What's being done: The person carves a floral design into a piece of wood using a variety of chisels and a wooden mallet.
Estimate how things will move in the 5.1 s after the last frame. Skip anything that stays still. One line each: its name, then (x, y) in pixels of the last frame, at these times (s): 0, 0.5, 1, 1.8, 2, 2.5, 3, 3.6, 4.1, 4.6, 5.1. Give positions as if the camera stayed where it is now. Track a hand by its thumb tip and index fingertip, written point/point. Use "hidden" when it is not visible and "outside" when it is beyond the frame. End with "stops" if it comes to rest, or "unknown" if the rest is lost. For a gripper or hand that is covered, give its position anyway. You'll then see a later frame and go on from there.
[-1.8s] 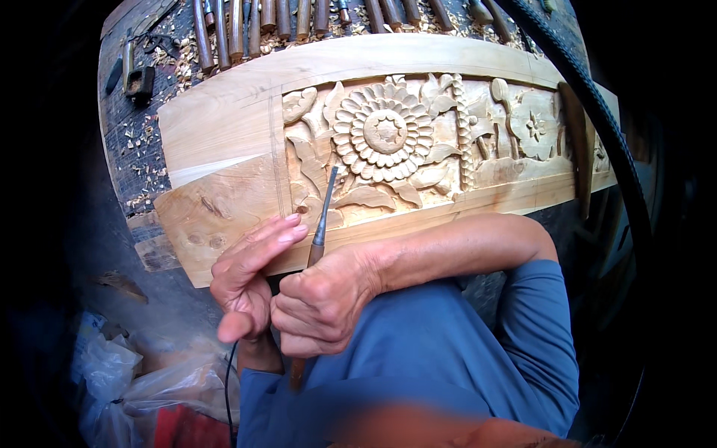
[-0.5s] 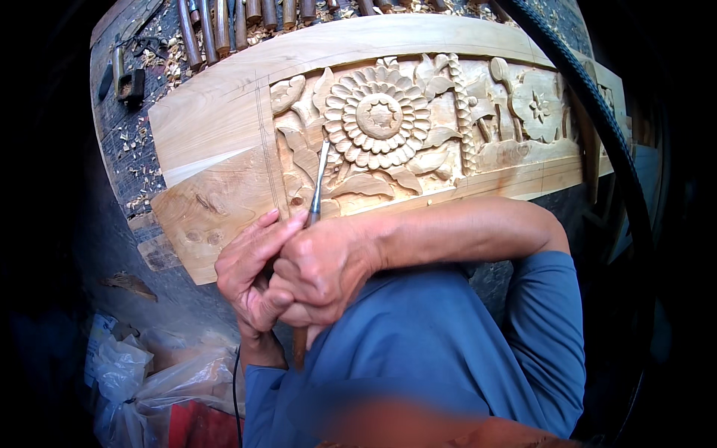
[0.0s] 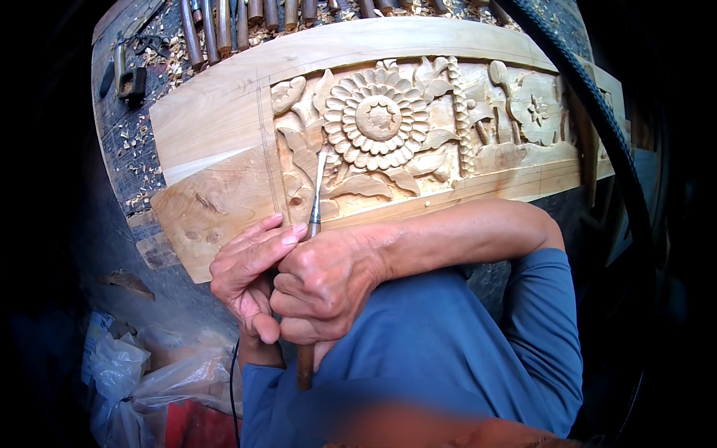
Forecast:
wood-handled carving chisel: (311, 249) (306, 248) (310, 236) (308, 250) (308, 246) (309, 245) (303, 227) (283, 226) (572, 228) (507, 160) (467, 112)
left hand: (272, 362)/(288, 235) (276, 324)/(287, 234) (286, 291)/(286, 222) (260, 334)/(281, 237) (274, 342)/(285, 236) (281, 307)/(284, 232) (263, 263)/(264, 210) (248, 194)/(245, 168) (362, 233)/(361, 214) (497, 194)/(528, 143) (492, 160)/(458, 54)
right hand: (306, 354)/(312, 310) (292, 314)/(308, 299) (296, 297)/(307, 282) (298, 315)/(309, 302) (299, 317)/(306, 301) (304, 319)/(309, 295) (286, 301)/(293, 284) (267, 256)/(271, 235) (576, 193)/(545, 159) (544, 145)/(523, 137) (517, 75)/(476, 91)

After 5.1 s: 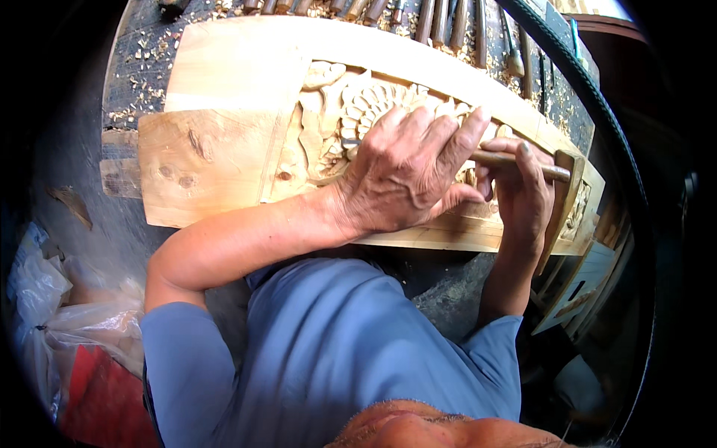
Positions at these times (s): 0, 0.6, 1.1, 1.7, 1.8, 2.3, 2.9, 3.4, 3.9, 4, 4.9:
wood-handled carving chisel: (468, 157) (458, 154) (455, 148) (448, 130) (451, 128) (457, 166) (456, 142) (455, 134) (452, 126) (449, 125) (508, 184)
left hand: (473, 204)/(487, 110) (485, 211)/(494, 124) (483, 207)/(488, 119) (486, 188)/(482, 98) (487, 186)/(479, 96) (478, 222)/(502, 143) (470, 201)/(487, 104) (475, 197)/(486, 94) (478, 188)/(477, 89) (481, 188)/(478, 88) (472, 211)/(498, 178)
right hand: (522, 144)/(480, 143) (509, 144)/(480, 134) (504, 141)/(478, 130) (493, 113)/(468, 109) (490, 112)/(466, 108) (512, 171)/(506, 145) (500, 131)/(473, 126) (497, 118)/(474, 116) (490, 111)/(468, 112) (488, 111)/(468, 112) (615, 177)/(570, 150)

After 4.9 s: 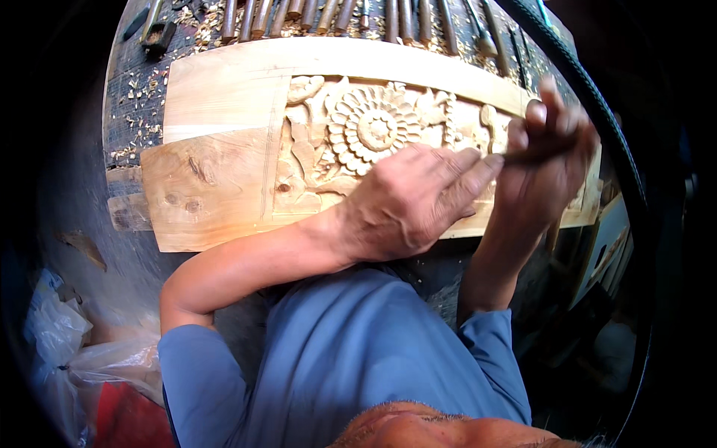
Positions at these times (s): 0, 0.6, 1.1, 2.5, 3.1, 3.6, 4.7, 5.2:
wood-handled carving chisel: (499, 159) (355, 63) (350, 70) (351, 68) (371, 64) (448, 37) (464, 8) outside
left hand: (469, 192)/(486, 154) (348, 76)/(360, 37) (337, 80)/(353, 60) (334, 86)/(356, 53) (326, 59)/(341, 52) (346, 76)/(345, 47) (389, 121)/(372, 120) (377, 121)/(346, 121)
right hand: (604, 130)/(553, 112) outside outside outside outside (550, 11)/(530, 9) (457, 24)/outside outside

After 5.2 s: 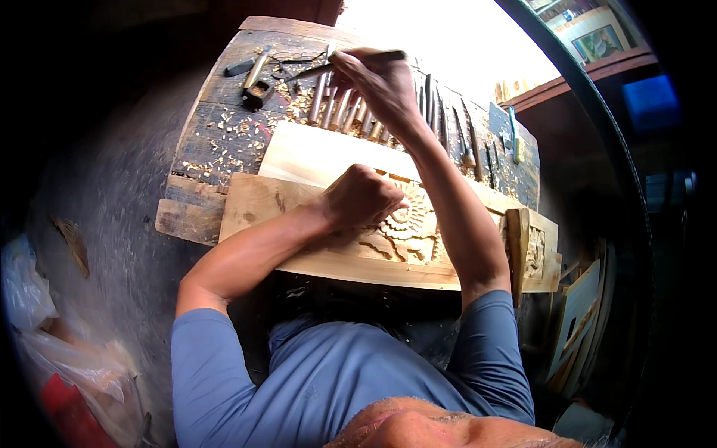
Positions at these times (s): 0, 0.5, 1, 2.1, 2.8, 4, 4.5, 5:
wood-handled carving chisel: (345, 63) (322, 50) (419, 141) (404, 174) (405, 175) (398, 178) stops
left hand: (401, 205)/(383, 202) (412, 193)/(402, 188) (391, 168)/(388, 157) (391, 188)/(396, 175) (391, 188)/(402, 172) (392, 192)/(399, 177) (395, 191)/(403, 171) (394, 191)/(399, 179)
right hand: (339, 57)/(333, 62) (382, 18)/(374, 40) (452, 100)/(424, 107) (460, 124)/(434, 132) (464, 126)/(439, 132) (456, 122)/(434, 128) (456, 121)/(436, 127) (446, 121)/(427, 128)

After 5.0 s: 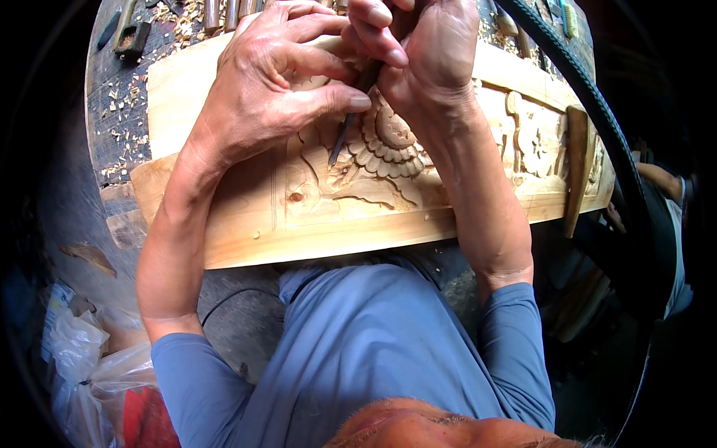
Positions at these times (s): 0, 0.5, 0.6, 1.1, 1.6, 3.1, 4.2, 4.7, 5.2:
wood-handled carving chisel: (372, 71) (379, 61) (378, 61) (362, 70) (362, 65) (391, 55) (355, 64) (380, 57) (373, 59)
left hand: (367, 103)/(375, 74) (348, 91)/(359, 66) (353, 95)/(360, 69) (342, 86)/(357, 56) (356, 105)/(371, 75) (326, 49)/(338, 38) (327, 90)/(335, 70) (333, 69)/(341, 55) (332, 68)/(340, 54)

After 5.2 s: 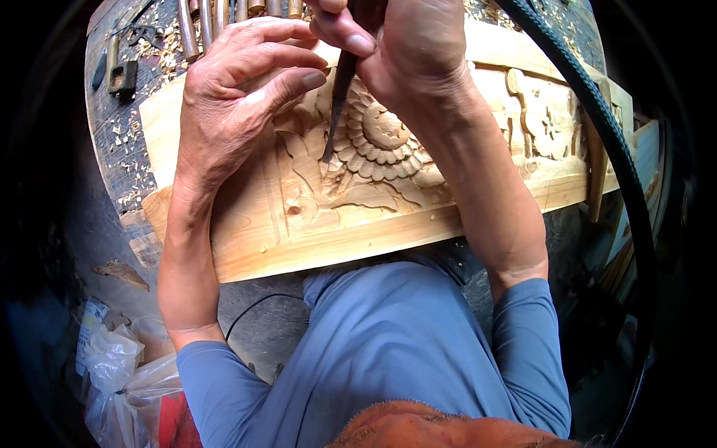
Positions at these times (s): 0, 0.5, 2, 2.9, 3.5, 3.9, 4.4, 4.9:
wood-handled carving chisel: (347, 60) (339, 70) (354, 68) (367, 58) (360, 65) (355, 70) (388, 43) (494, 16)
left hand: (309, 77)/(314, 61) (311, 80)/(316, 64) (341, 101)/(344, 70) (335, 75)/(348, 49) (337, 104)/(327, 70) (341, 102)/(330, 72) (296, 43)/(302, 35) (263, 26)/(282, 16)

